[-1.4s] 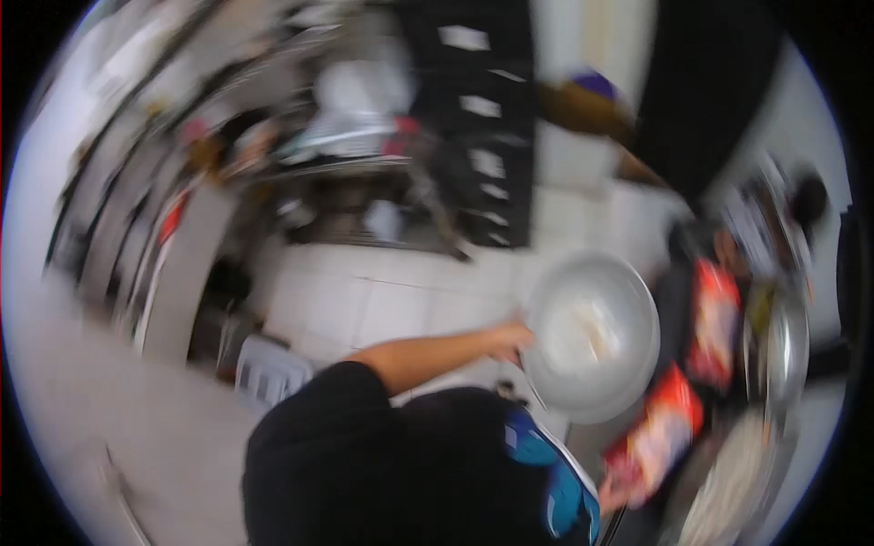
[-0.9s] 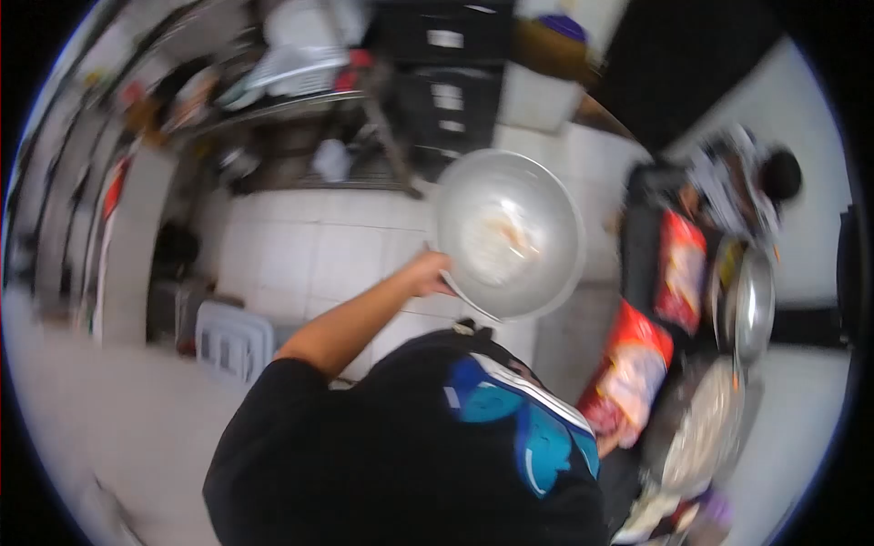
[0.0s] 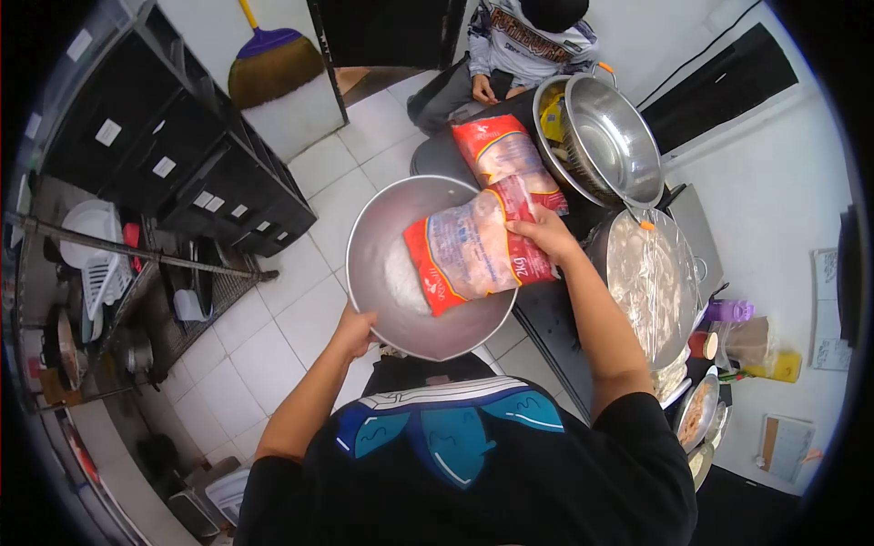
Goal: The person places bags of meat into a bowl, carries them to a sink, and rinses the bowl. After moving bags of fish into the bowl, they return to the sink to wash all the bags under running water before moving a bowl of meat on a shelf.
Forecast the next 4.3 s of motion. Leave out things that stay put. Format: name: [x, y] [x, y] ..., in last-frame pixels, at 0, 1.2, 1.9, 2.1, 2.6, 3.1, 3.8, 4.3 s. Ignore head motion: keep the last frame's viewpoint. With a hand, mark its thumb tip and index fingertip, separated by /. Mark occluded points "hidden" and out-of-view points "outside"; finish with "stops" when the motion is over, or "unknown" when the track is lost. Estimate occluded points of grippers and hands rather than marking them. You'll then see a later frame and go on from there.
dull aluminum bowl: [430, 268] [384, 235] [426, 177] [444, 170] [461, 163] [411, 198] [176, 488] [140, 541]
red bag of meat: [475, 250] [412, 208] [460, 172] [477, 171] [494, 169] [450, 191] [155, 461] [124, 524]
red bag of meat: [503, 154] [513, 176] [534, 246] [532, 262] [519, 310] [511, 323] [290, 393] [95, 428]
left hand: [381, 319]/[376, 288] [353, 310]/[351, 289] [357, 211]/[369, 197] [373, 194]/[385, 187] [393, 178]/[405, 176] [351, 248]/[365, 233] outside/[222, 527] outside
right hand: [510, 226]/[509, 218] [547, 222]/[539, 222] [527, 279]/[510, 270] [527, 298]/[514, 287] [521, 362]/[521, 349] [531, 371]/[530, 357] [329, 473]/[333, 424] [80, 418]/[88, 408]

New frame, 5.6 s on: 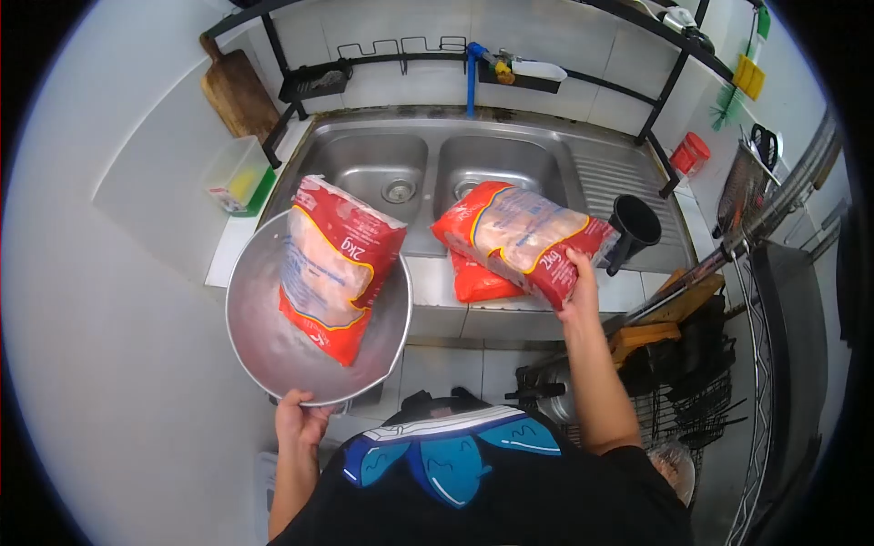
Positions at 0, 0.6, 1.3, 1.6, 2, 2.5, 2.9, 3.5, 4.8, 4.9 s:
dull aluminum bowl: [318, 308] [315, 305] [311, 309] [314, 303] [339, 253] [336, 212] [360, 207] [438, 202] [427, 169] [425, 167]
red bag of meat: [336, 268] [335, 279] [332, 286] [339, 285] [414, 261] [481, 239] [521, 253] stops
red bag of meat: [522, 239] [482, 199] [470, 213] [470, 213] [470, 213] hidden hidden hidden hidden hidden
red bag of meat: [485, 278] [477, 252] [481, 290] stops
metal faucet handle: [504, 57] [504, 57] [504, 57] [504, 57] [504, 57] [504, 57] [504, 57] [470, 98] stops
left hand: [307, 393]/[311, 371] [295, 379]/[304, 366] [275, 372]/[278, 359] [265, 354]/[248, 324] [282, 257]/[280, 215] [292, 234]/[284, 196] [304, 241]/[303, 198] [375, 208]/[370, 180] [386, 179]/[381, 151] [384, 173]/[379, 145]
right hand: [570, 249]/[563, 237] [497, 191]/[502, 190] [357, 249]/[379, 251] [379, 238]/[385, 255] [455, 253]/[453, 241] [515, 236]/[522, 233] [502, 135]/[519, 128] [482, 93]/[480, 98] [424, 219]/[431, 202] [412, 227]/[412, 217]

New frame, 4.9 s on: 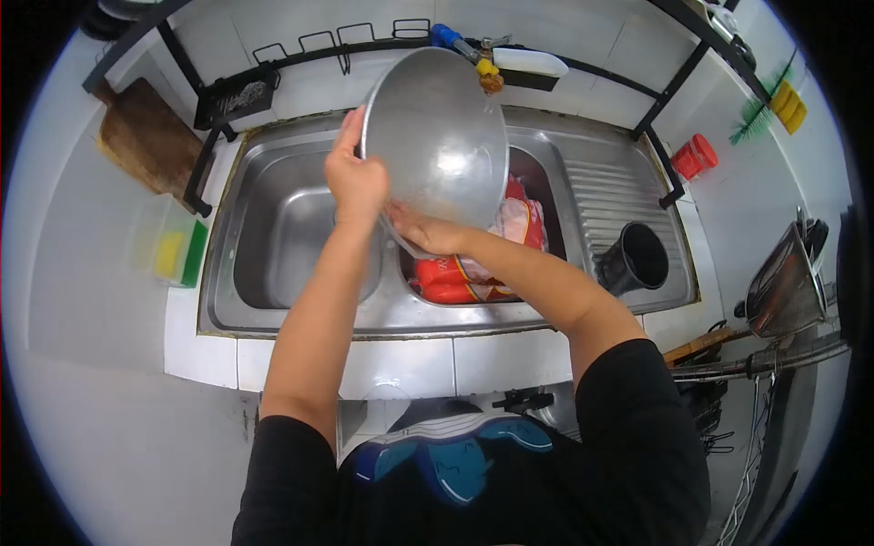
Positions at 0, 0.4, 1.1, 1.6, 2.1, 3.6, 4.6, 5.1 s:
dull aluminum bowl: [436, 147] [447, 190] [564, 175] [590, 172] [523, 201] outside hidden hidden
left hand: [368, 156]/[360, 109] [364, 201]/[352, 168] [532, 214]/[534, 201] [493, 206]/[490, 209] [441, 208]/[431, 191] outside unknown
right hand: [405, 226]/[400, 205] [531, 180]/[537, 158] [621, 189]/[626, 137] [637, 224]/[636, 175] [611, 247]/[592, 215] outside unknown

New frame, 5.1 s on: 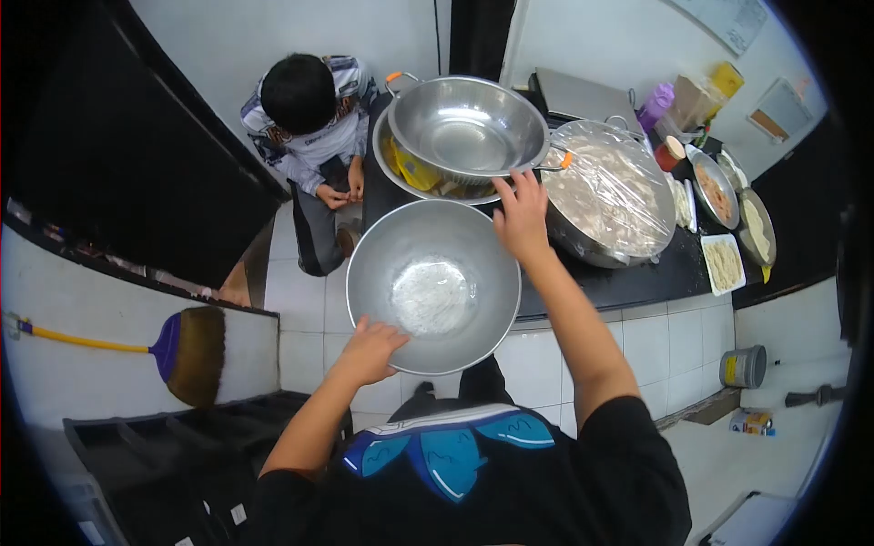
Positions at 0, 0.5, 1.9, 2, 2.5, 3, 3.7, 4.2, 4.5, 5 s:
steel colander with orange handles: [467, 127] [471, 123] [591, 69] stops
yellow fish bags: hidden [412, 176] [412, 176] [412, 176] [414, 170] [416, 277] [440, 301] [443, 306] [454, 263] [464, 265]
yellow fish bag: hidden hidden [488, 141] [488, 141] [488, 141] [488, 141] [436, 144] [412, 182] [451, 270] [444, 278]
yellow fish bag: hidden hidden hidden hidden hidden [474, 114] [474, 114] [474, 114] [474, 114] [451, 156]
left hand: [393, 368]/[405, 340] [377, 337]/[344, 321] [374, 332]/[345, 321] [372, 334]/[345, 326] [382, 347]/[384, 349] [382, 345]/[385, 343] [388, 348]/[392, 348] [386, 344]/[390, 342] [385, 339]/[387, 337] [399, 345]/[414, 346]
right hand: [504, 213]/[502, 182] [507, 160]/[505, 155] [603, 93]/[592, 83] [551, 95]/[541, 86] [440, 128]/[446, 135] [459, 214]/[448, 216] [451, 149]/[435, 146] [452, 173]/[425, 166] [470, 270]/[454, 275] [452, 151]/[454, 142]

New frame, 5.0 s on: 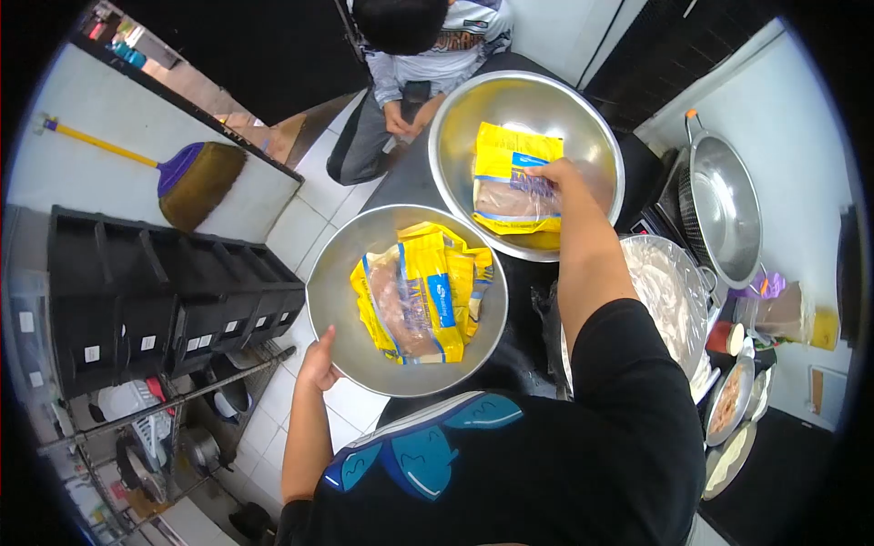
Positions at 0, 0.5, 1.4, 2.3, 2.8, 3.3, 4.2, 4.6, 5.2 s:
dull aluminum bowl: [407, 300] [407, 299] [398, 304] [452, 255] hidden hidden hidden hidden hidden
shiny steel bowl: [526, 165] [526, 165] [526, 165] [469, 153] [215, 397] [187, 515] outside outside outside
yellow fish bags: [468, 273] [468, 273] [437, 257] hidden hidden hidden hidden hidden hidden
yellow fish bag: [519, 182] [522, 174] [367, 348] [409, 304] hidden hidden hidden hidden hidden
left hand: [329, 325]/[346, 330] [328, 326]/[345, 330] [335, 348]/[340, 324] [405, 295]/[396, 270] [260, 419]/[266, 401] outside/[219, 531] outside outside outside
right hand: [531, 171]/[542, 163] [534, 156]/[538, 137] [448, 247]/[447, 234] [540, 325]/[528, 320] [263, 516]/[254, 518] [183, 518]/[181, 522] outside [172, 542]/[170, 544] [173, 539]/[173, 538]

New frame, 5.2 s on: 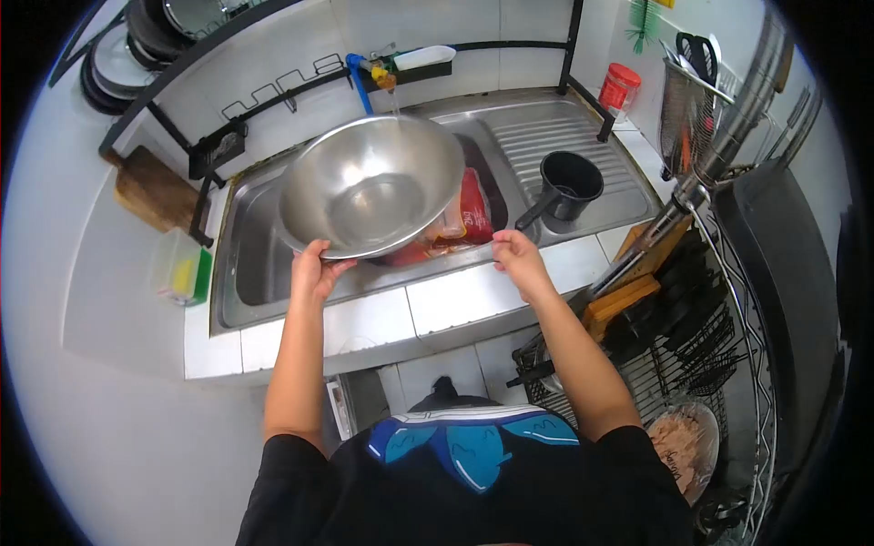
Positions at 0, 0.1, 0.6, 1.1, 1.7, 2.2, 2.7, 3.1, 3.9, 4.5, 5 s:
red bag of meat: [456, 212] [456, 212] [432, 208] [418, 197] [434, 195] [434, 195] [434, 195] [434, 195] [418, 200] [397, 182] [266, 228]
shiny steel bowl: [370, 187] [361, 178] [311, 196] [303, 211] [356, 209] [319, 216] [277, 220] [287, 229] stops
black plastic dipper: [569, 184] [569, 184] [569, 184] [569, 184] [569, 184] [590, 169] [598, 174] stops
left hand: [324, 243]/[333, 241] [319, 229]/[329, 229] [277, 255]/[282, 251] [273, 282]/[278, 277] [295, 285]/[300, 274] [284, 277]/[285, 271] [278, 266]/[271, 267] [277, 268]/[248, 280] [396, 208]/[363, 225] [335, 181]/[340, 177] [241, 228]/[227, 225]
right hand: [495, 247]/[495, 236] [482, 238]/[484, 226] [458, 218]/[489, 207] [455, 175]/[476, 168] [469, 215]/[468, 209] [560, 181]/[562, 180] [569, 197]/[569, 200] [530, 203]/[526, 205] [443, 181]/[459, 181] [426, 146]/[417, 159] [447, 219]/[459, 210]

